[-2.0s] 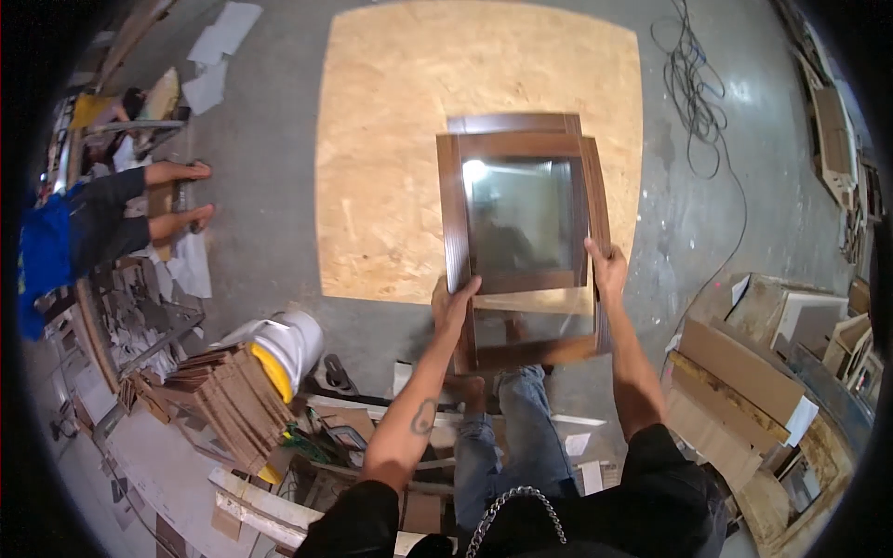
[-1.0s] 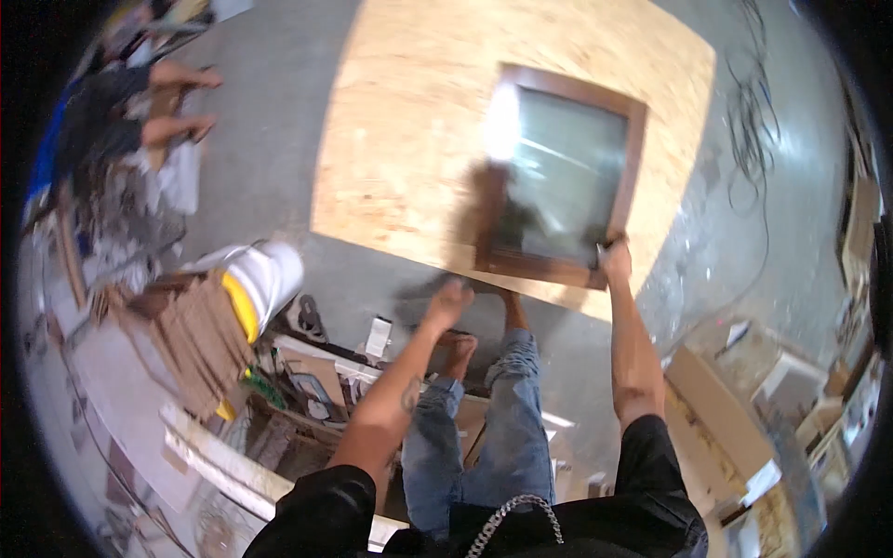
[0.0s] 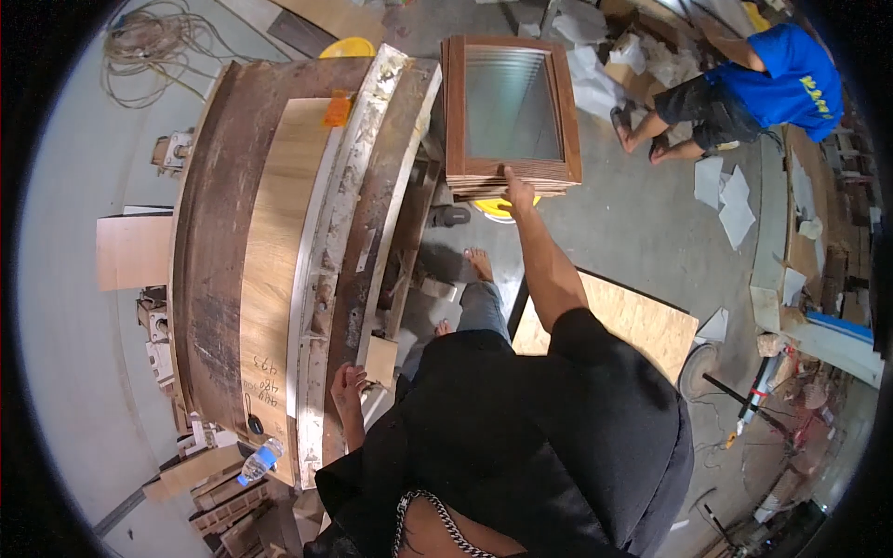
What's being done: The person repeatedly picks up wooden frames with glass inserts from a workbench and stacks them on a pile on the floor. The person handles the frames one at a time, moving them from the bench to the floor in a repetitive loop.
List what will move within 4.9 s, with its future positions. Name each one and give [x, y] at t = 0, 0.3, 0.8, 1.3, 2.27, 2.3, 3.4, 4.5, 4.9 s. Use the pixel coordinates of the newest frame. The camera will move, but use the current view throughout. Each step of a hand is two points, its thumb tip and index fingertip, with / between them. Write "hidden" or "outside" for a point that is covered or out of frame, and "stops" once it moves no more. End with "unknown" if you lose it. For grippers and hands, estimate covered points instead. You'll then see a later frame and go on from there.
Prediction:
wooden frame with glass insert: [509, 106] [517, 108] [599, 109] [532, 147] [355, 220] [355, 218] [323, 242] [212, 221] [220, 269]
left hand: [349, 368]/[351, 363] [373, 369]/[376, 365] [332, 298]/[342, 289] [278, 265]/[287, 244] [260, 135]/[288, 113] [267, 131]/[289, 115] [187, 194]/[203, 170] [232, 305]/[253, 279] [209, 351]/[225, 328]
right hand: [506, 168]/[510, 181] [521, 166]/[524, 179] [664, 124]/[672, 117] [590, 29]/outside [333, 210]/[324, 127] [332, 209]/[322, 126] [285, 230]/[266, 153] unknown

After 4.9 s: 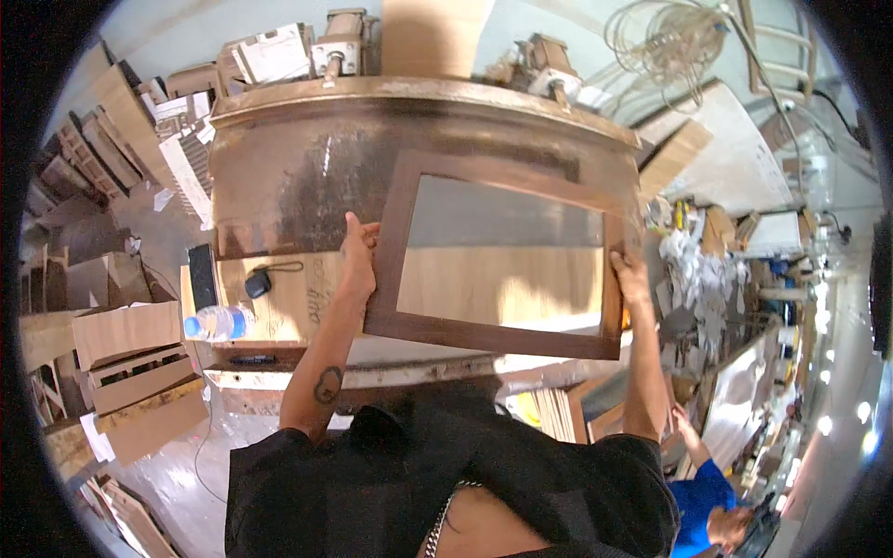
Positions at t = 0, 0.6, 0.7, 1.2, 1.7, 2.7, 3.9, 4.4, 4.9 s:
wooden frame with glass insert: [502, 255] [468, 180] [468, 185] [466, 189] [468, 187] [468, 186] [497, 308] [660, 469] outside
left hand: [353, 210]/[383, 221] [375, 160]/[358, 153] [393, 169]/[366, 155] [390, 179]/[361, 163] [392, 176]/[363, 163] [392, 176]/[363, 163] [301, 187]/[349, 126] [571, 534]/[605, 471] [616, 556]/[629, 545]
right hand: [613, 253]/[616, 250] [542, 178]/[560, 168] [543, 184]/[561, 175] [542, 185]/[562, 176] [544, 184]/[564, 176] [544, 183]/[566, 173] [597, 301]/[588, 284] outside/[630, 554] outside

